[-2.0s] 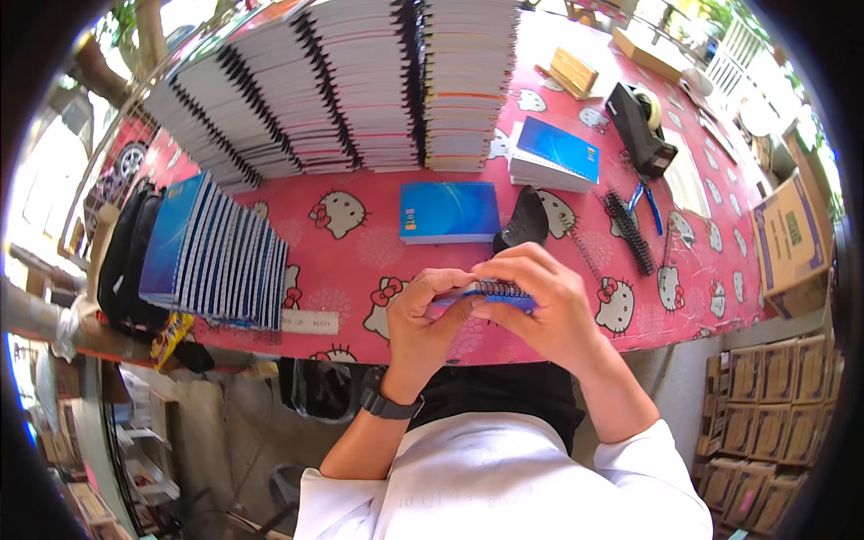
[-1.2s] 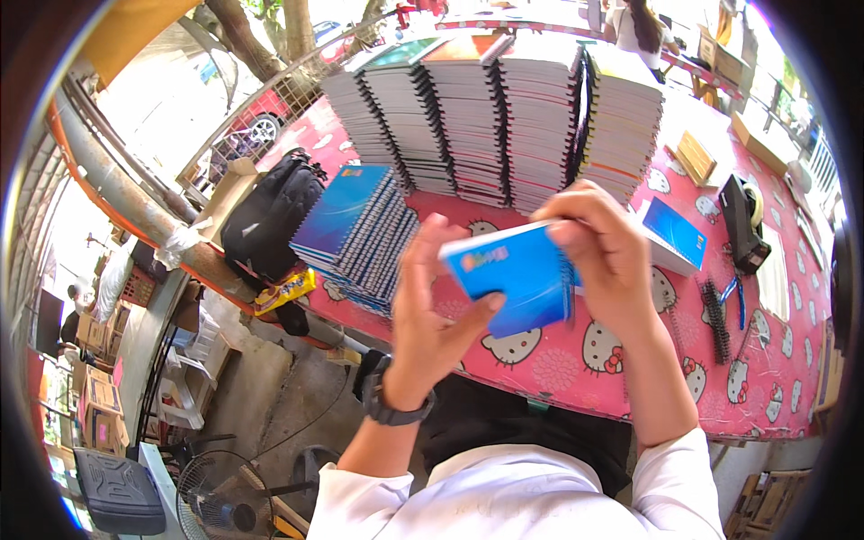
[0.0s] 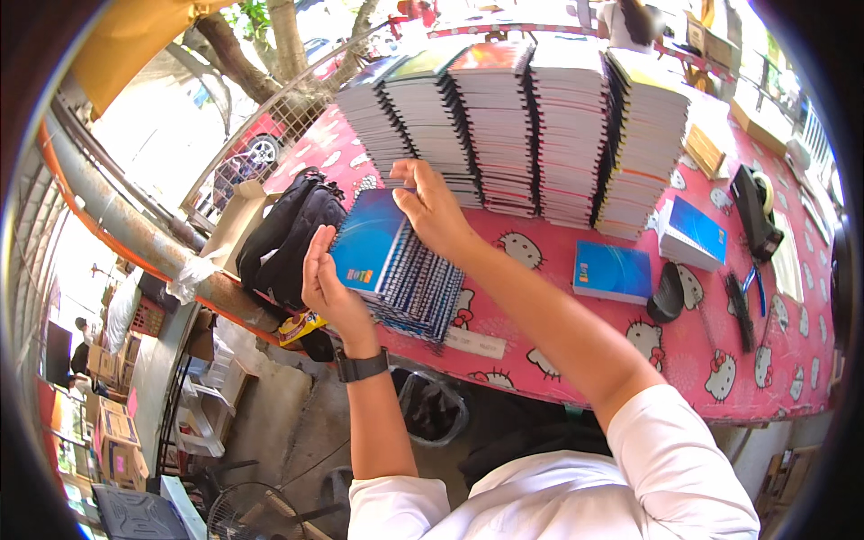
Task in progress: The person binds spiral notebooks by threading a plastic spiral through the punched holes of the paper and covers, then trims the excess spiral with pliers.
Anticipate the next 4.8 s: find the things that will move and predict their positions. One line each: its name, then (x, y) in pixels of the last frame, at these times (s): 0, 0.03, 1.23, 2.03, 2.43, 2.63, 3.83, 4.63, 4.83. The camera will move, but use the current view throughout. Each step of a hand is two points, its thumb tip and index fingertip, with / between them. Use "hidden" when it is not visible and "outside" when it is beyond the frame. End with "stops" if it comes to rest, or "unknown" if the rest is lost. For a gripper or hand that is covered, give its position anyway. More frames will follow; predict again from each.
small blue notebook: (612, 270) (612, 270) (612, 270) (613, 268) (607, 260) (622, 257) (626, 347) (615, 343) (613, 334)
black rounded rubber pad: (666, 293) (666, 293) (671, 282) (694, 290) stops
black spiral coil: hidden hidden hidden (677, 327) (677, 326) (670, 324) (688, 359) (675, 386) (686, 385)
left hand: (318, 252)/(311, 225) (321, 249)/(312, 222) (608, 301)/(620, 276) (613, 296)/(618, 276) (607, 276)/(613, 261) (610, 275)/(627, 258) (632, 355)/(648, 338) (655, 372)/(654, 356) (658, 378)/(658, 358)
right hand: (393, 188)/(403, 167) (402, 186)/(415, 163) (664, 322)/(669, 298) (674, 332)/(676, 307) (661, 322)/(651, 317) (670, 278)/(639, 295) (675, 359)/(675, 343) (691, 327)/(686, 299) (697, 320)/(688, 295)

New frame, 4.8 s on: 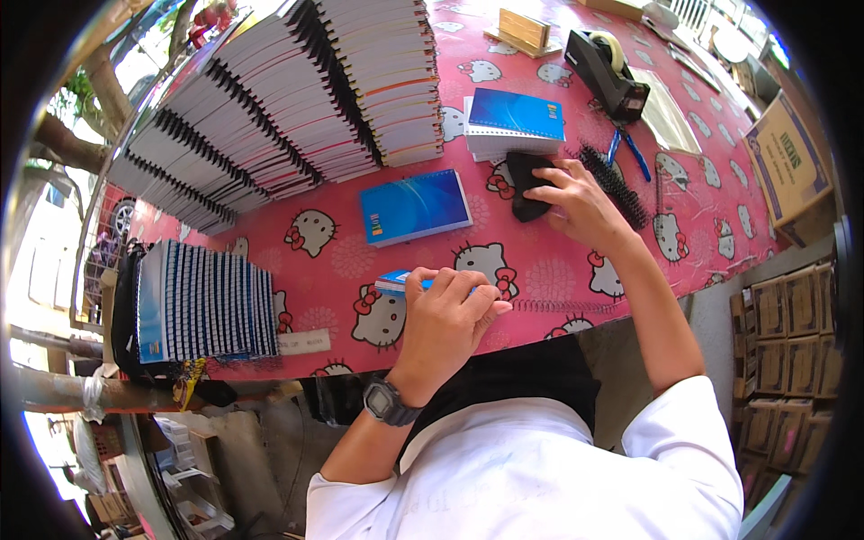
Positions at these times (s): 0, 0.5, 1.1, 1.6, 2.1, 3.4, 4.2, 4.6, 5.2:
small blue notebook: (427, 282) (446, 296) (457, 300) (457, 312) (474, 300) (329, 346) (150, 287) (148, 299) (148, 299)
black rounded rubber pad: (529, 185) (507, 249) (506, 262) (488, 271) (493, 268) hidden (528, 226) (531, 205) (532, 213)
black spiral coil: (551, 306) (535, 313) (520, 305) (491, 314) (488, 292) (389, 313) hidden hidden hidden
left hand: (509, 310)/(498, 288) (477, 313)/(462, 292) (487, 310)/(466, 262) (467, 320)/(426, 284) (468, 304)/(435, 283) (358, 324)/(319, 307) (176, 304)/(147, 284) (375, 248)/(360, 221) (421, 236)/(421, 210)
right hand: (554, 216)/(528, 192) (515, 285)/(499, 240) (546, 294)/(509, 279) (523, 295)/(492, 281) (497, 284)/(475, 266) (363, 313)/(363, 288) (510, 261)/(511, 233) (500, 233)/(506, 221) (510, 243)/(509, 233)

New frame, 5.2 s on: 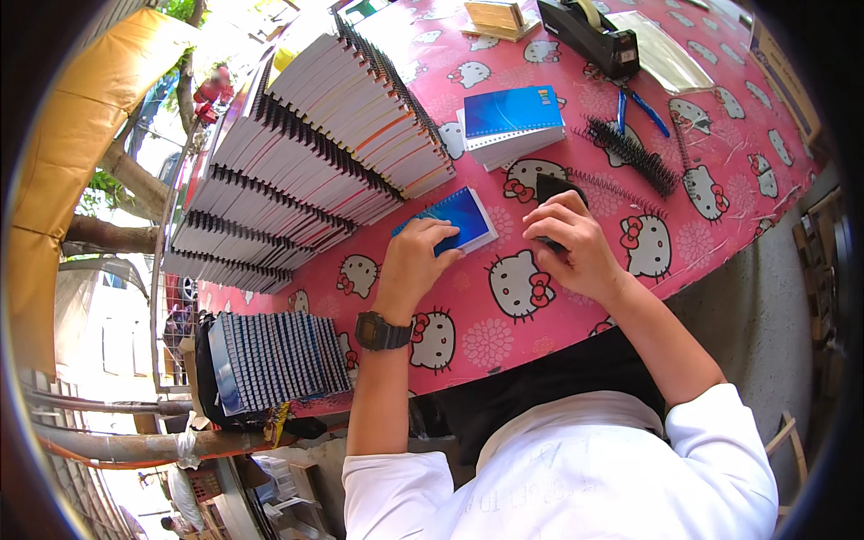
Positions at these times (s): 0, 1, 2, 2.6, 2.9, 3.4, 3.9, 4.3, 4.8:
small blue notebook: (448, 221) (437, 218) (435, 219) (435, 217) (432, 219) (439, 220) (451, 245) (502, 297) (496, 306)
black spiral coil: (617, 192) (617, 192) (617, 192) (617, 192) (617, 192) (617, 192) (617, 192) (612, 185) (587, 250)
left hand: (459, 254)/(453, 230) (455, 245)/(457, 234) (457, 242)/(457, 224) (465, 247)/(458, 228) (465, 245)/(458, 228) (452, 235)/(449, 213) (420, 237)/(419, 213) (490, 306)/(504, 284) (488, 311)/(500, 293)
right hand: (541, 244)/(535, 236) (507, 252)/(475, 207) (510, 249)/(486, 191) (498, 231)/(470, 175) (485, 233)/(462, 187) (471, 221)/(481, 225) (474, 252)/(476, 245) (602, 182)/(592, 163) (581, 251)/(558, 230)

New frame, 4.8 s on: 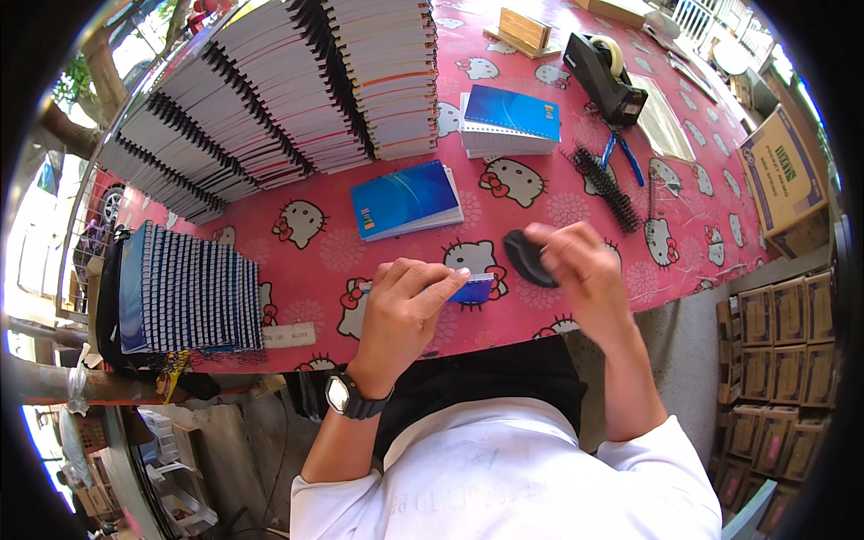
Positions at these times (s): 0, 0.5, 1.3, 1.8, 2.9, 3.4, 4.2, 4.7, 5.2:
small blue notebook: (452, 288) (453, 295) (431, 293) (443, 298) (451, 299) (460, 300) (457, 314) (399, 331) (130, 294)
black rounded rubber pad: (529, 256) (529, 256) (523, 251) (535, 264) (476, 289) (456, 268) (519, 231) stops
black spiral coil: (556, 256) (525, 276) (525, 301) (521, 320) (501, 318) (454, 301) (460, 312) (390, 332) hidden
left hand: (444, 291)/(465, 274) (450, 300)/(468, 285) (492, 307)/(487, 285) (471, 317)/(460, 296) (457, 311)/(414, 279) (460, 311)/(418, 284) (457, 314)/(436, 304) (405, 332)/(379, 318) (118, 316)/(103, 318)
right hand: (552, 255)/(540, 229) (513, 287)/(500, 275) (526, 272)/(537, 234) (538, 292)/(533, 260) (508, 290)/(487, 271) (471, 293)/(460, 265) (446, 331)/(450, 300) (400, 340)/(387, 322) (174, 202)/(176, 174)

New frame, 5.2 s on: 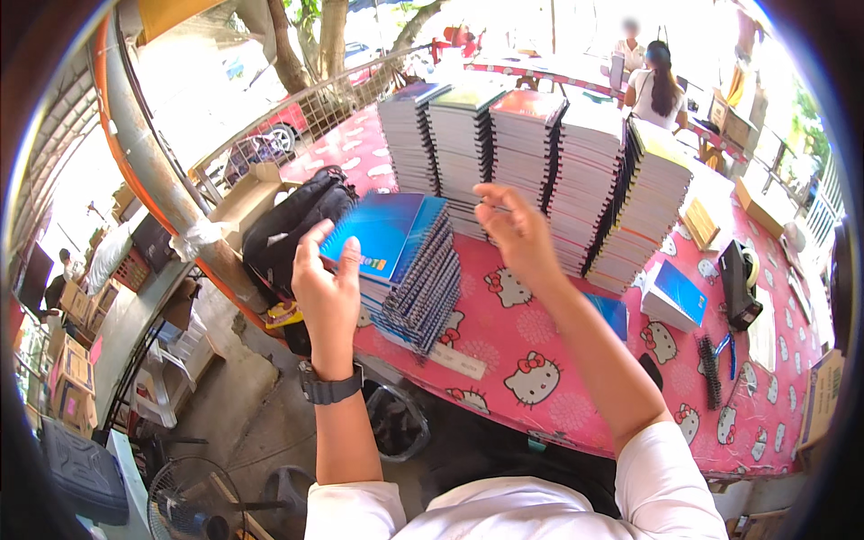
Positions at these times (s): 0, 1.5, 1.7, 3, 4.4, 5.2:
small blue notebook: (607, 316) (607, 316) (606, 317) (628, 352) (629, 378) (625, 386)
black rounded rubber pad: (649, 371) (642, 384) (647, 380) (682, 351) stops
left hand: (354, 239)/(326, 225) (591, 349)/(603, 322) (585, 347)/(593, 323) (591, 383)/(611, 357) (610, 385)/(623, 375) (607, 390)/(622, 381)
right hand: (479, 211)/(479, 190) (633, 374)/(637, 363) (639, 369)/(641, 360) (626, 368)/(630, 343) (722, 359)/(724, 346) (634, 408)/(635, 394)

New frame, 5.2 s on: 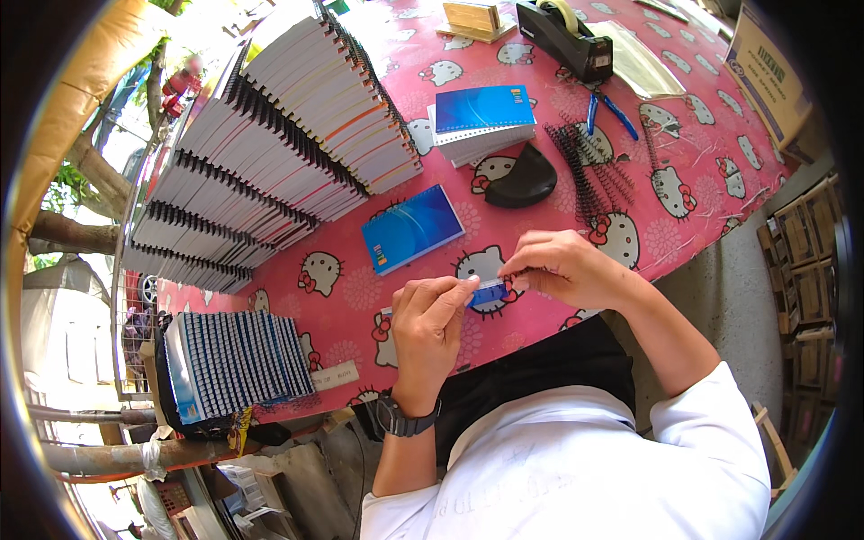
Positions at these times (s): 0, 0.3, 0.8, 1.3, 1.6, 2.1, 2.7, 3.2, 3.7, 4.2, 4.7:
small blue notebook: (466, 296) (446, 306) (449, 311) (446, 312) (444, 321) (454, 317) (453, 320) (410, 342) (363, 375) (220, 372) (200, 352)
black rounded rubber pad: (522, 180) (522, 180) (520, 185) (504, 265) (494, 280) (471, 301) (520, 236) stops
black spiral coil: (529, 274) (516, 287) (553, 303) (532, 314) (527, 314) (502, 319) (453, 296) (427, 318) (374, 355) (230, 361) (220, 353)
left hand: (468, 296)/(474, 276) (505, 295)/(490, 274) (504, 304)/(476, 290) (486, 320)/(456, 293) (472, 315)/(394, 283) (477, 321)/(426, 307) (461, 311)/(429, 298) (420, 335)/(389, 331) (375, 363)/(351, 363) (245, 417)/(208, 409) (171, 402)/(178, 372)
right hand: (519, 287)/(504, 273) (509, 281)/(492, 249) (521, 214)/(529, 181) (523, 313)/(505, 276) (507, 306)/(492, 271) (483, 318)/(462, 285) (453, 310)/(431, 282) (399, 347)/(384, 324) (363, 375)/(354, 362) (175, 335)/(180, 326) (187, 305)/(182, 303)

